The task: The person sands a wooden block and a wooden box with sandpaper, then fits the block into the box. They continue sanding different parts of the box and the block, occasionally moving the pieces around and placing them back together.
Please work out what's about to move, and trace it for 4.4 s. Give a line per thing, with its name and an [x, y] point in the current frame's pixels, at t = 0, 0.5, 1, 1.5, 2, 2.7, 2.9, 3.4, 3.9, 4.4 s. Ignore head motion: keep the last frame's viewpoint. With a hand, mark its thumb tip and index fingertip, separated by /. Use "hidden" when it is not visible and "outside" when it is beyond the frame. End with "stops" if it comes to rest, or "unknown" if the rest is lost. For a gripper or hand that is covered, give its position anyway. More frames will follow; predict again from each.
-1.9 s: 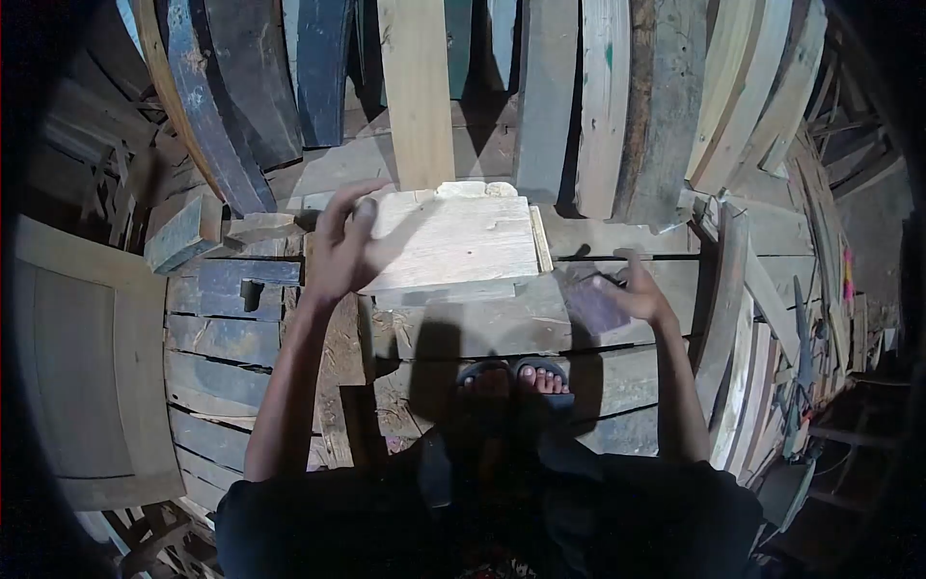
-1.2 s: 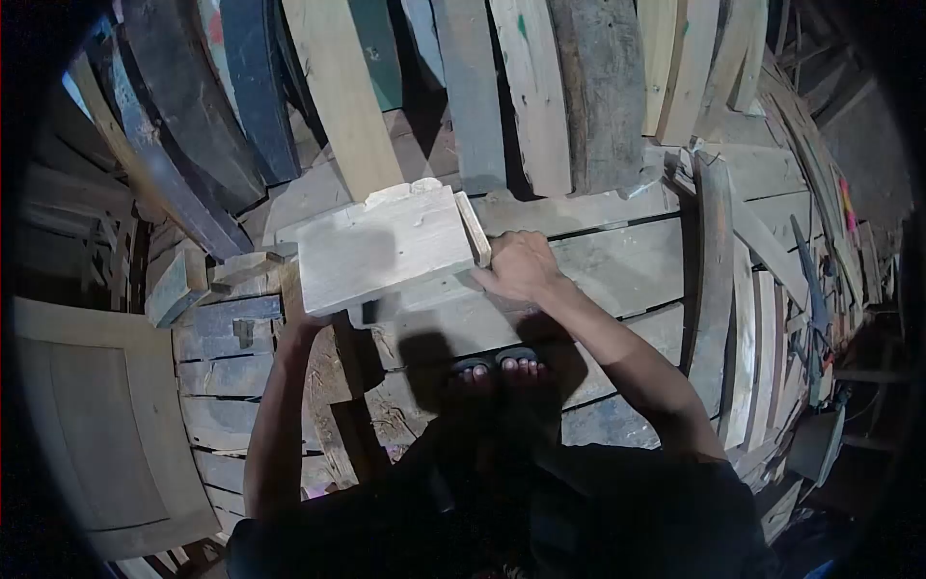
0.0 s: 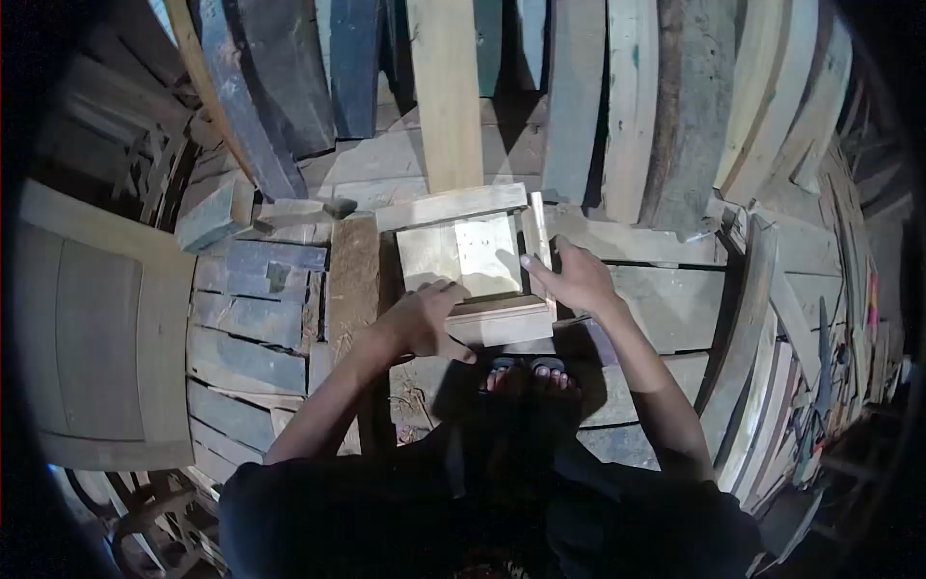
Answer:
left hand: [467, 356]/[468, 297] [463, 355]/[464, 308] [470, 330]/[474, 302] [331, 386]/[299, 364] [354, 390]/[324, 378] [355, 386]/[326, 370] [360, 388]/[333, 374] stops
right hand: [526, 261]/[559, 250] [586, 224]/[571, 220] [590, 215]/[571, 223] [622, 217]/[610, 193] [455, 130]/[461, 88] [329, 221]/[337, 200] [348, 215]/[352, 186] [377, 195]/[391, 192] [393, 61]/[402, 51] [484, 199]/[474, 148]

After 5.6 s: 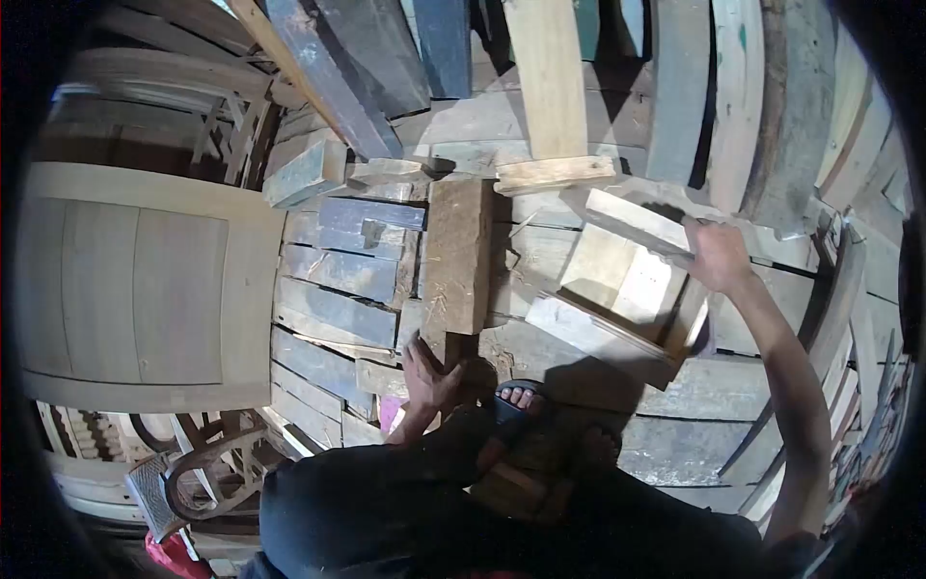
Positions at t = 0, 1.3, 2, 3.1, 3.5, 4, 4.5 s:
left hand: [463, 363]/[418, 330] [455, 363]/[418, 338] [454, 365]/[417, 340] [455, 363]/[416, 339] [446, 317]/[396, 285] [580, 193]/[563, 116] [501, 270]/[486, 212]
right hand: [672, 261]/[692, 234] [511, 547]/[501, 505] [506, 532]/[499, 476] [544, 473]/[549, 391] [589, 442]/[599, 359] [651, 469]/[662, 381] [762, 527]/[768, 434]

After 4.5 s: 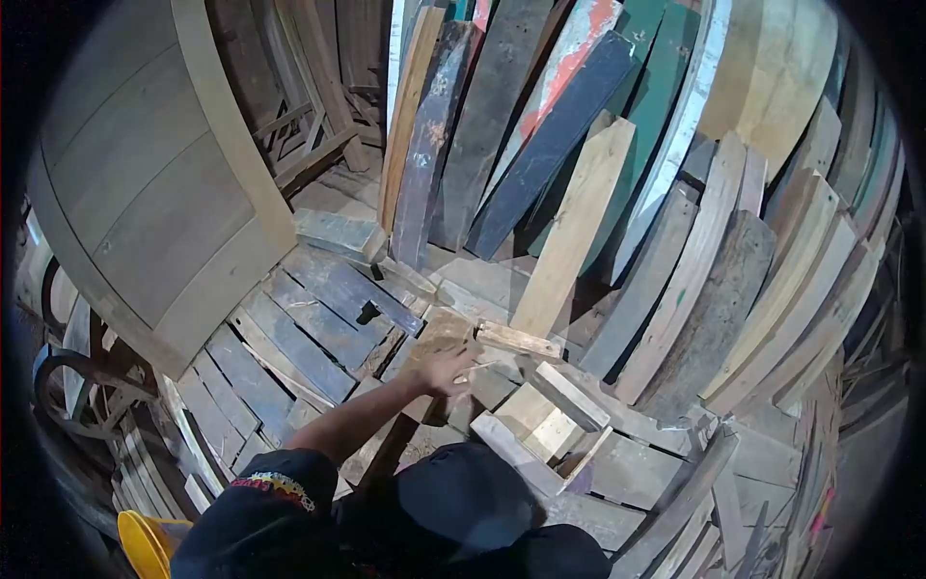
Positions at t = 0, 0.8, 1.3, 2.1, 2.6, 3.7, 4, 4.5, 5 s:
pale wooden box: [543, 427] [543, 427] [542, 422] [539, 420] [530, 418] [533, 425] [530, 425] [552, 423] [570, 433]
purple sandpaper with yellow and pink backing: hidden hidden [582, 476] [582, 476] [582, 476] [576, 469] [580, 466] [613, 474] [606, 481]
left hand: [467, 386]/[475, 346] [512, 455]/[537, 425] [510, 473]/[529, 449] [510, 473]/[526, 447] [505, 477]/[516, 452] [511, 475]/[523, 450] [509, 474]/[522, 449] [547, 487]/[552, 457] [569, 431]/[575, 406]
right hand: [635, 507]/[630, 474] [570, 460]/[581, 446] [517, 475]/[541, 444] [512, 476]/[534, 449] [515, 484]/[533, 458] [557, 485]/[591, 464] [574, 478]/[601, 462] [635, 492]/[627, 475] [605, 481]/[625, 482]

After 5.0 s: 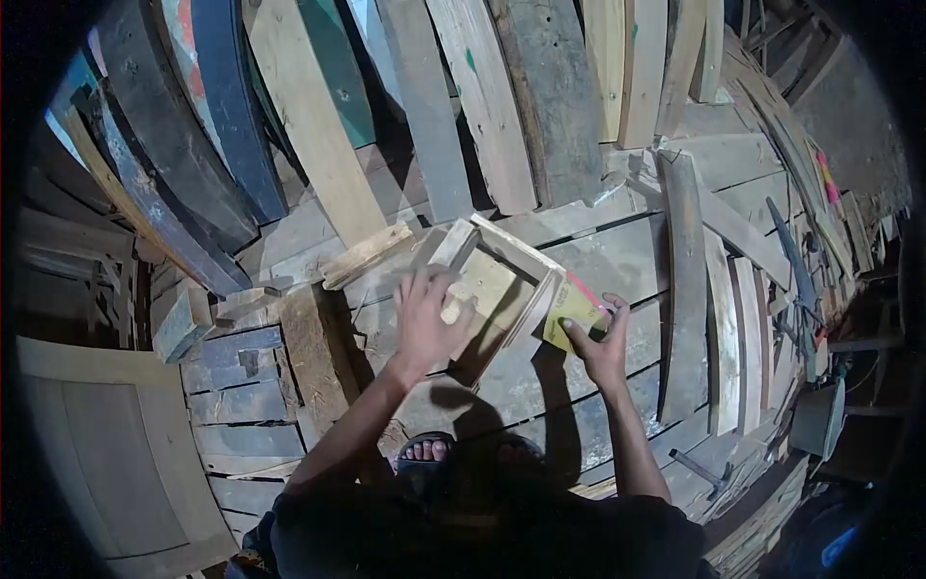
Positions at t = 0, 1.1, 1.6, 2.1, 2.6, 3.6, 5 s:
purple sandpaper with yellow and pink backing: [574, 314] [545, 304] [503, 370] [507, 330] [529, 301] [552, 295] [511, 322]
left hand: [472, 306]/[453, 275] [443, 289]/[428, 250] [448, 290]/[427, 253] [439, 286]/[424, 257] [442, 289]/[428, 250] stops
right hand: [570, 320]/[596, 300] [527, 353]/[524, 309] [516, 390]/[496, 372] [506, 363]/[493, 345] [529, 334]/[514, 315] [533, 341]/[521, 323] [519, 351]/[512, 339]

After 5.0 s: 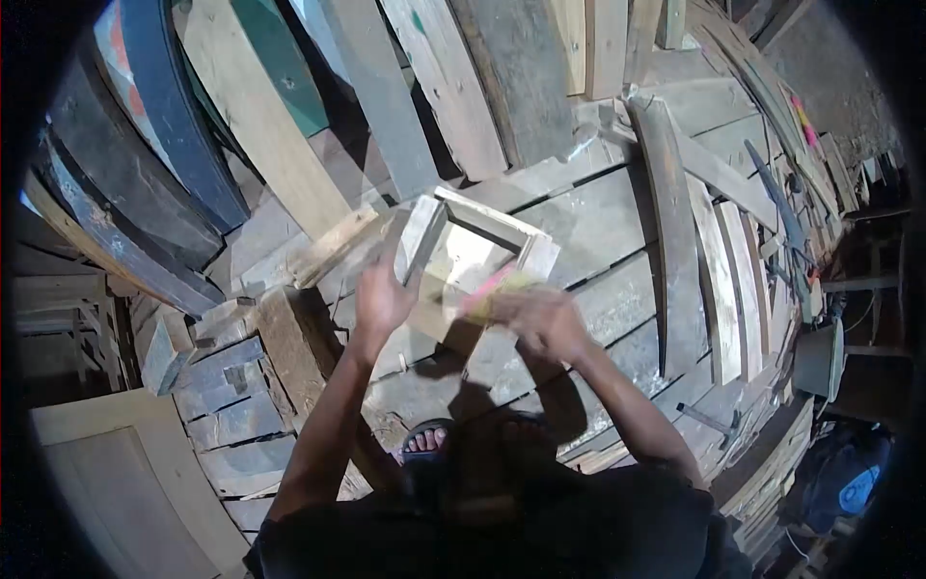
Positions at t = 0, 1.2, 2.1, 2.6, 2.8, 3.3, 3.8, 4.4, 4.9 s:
purple sandpaper with yellow and pink backing: [496, 295] [465, 363] [474, 353] [529, 271] [483, 344] [482, 305] [489, 308] [483, 360] [531, 261]
right hand: [509, 325]/[499, 313] [491, 385]/[479, 383] [495, 375]/[478, 366] [533, 304]/[525, 287] [507, 369]/[495, 359] [510, 332]/[493, 327] [512, 335]/[500, 330] [504, 377]/[492, 374] [539, 296]/[530, 279]

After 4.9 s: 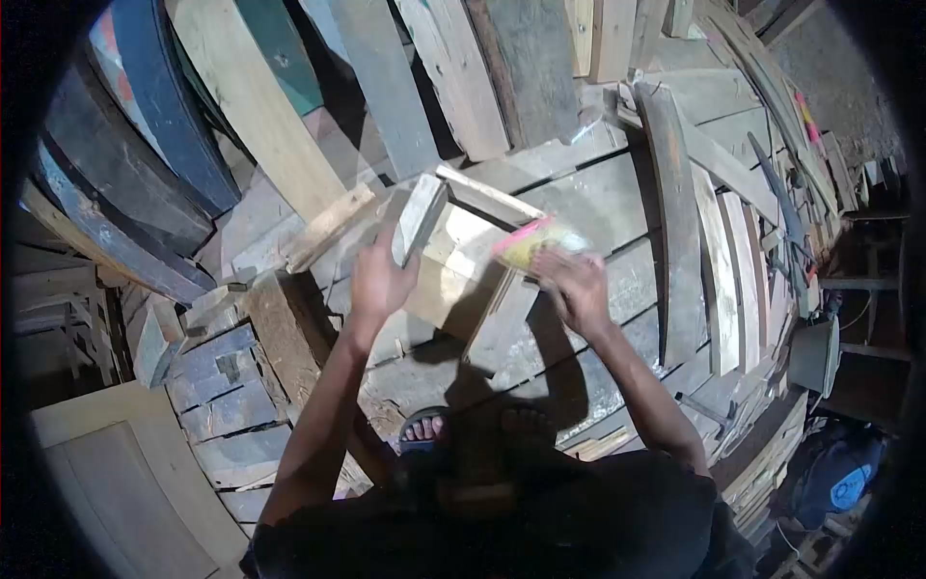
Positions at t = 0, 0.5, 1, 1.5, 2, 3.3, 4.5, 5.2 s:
pale wooden box: [463, 265] [473, 258] [463, 266] [469, 254] [466, 252] [472, 223] [471, 244] [461, 249]
purple sandpaper with yellow and pink backing: [535, 245] [481, 344] [536, 240] [485, 320] [483, 302] [480, 280] [390, 260] [371, 241]
left hand: [415, 250]/[396, 218] [418, 251]/[400, 220] [418, 251]/[400, 219] [417, 253]/[399, 223] [416, 252]/[397, 218] [468, 283]/[461, 229] [406, 293]/[407, 251] [381, 275]/[386, 239]
right hand: [544, 282]/[535, 264] [503, 358]/[494, 352] [541, 281]/[531, 273] [515, 350]/[505, 344] [510, 331]/[503, 325] [494, 239]/[499, 247] [461, 262]/[483, 250] [504, 207]/[525, 186]

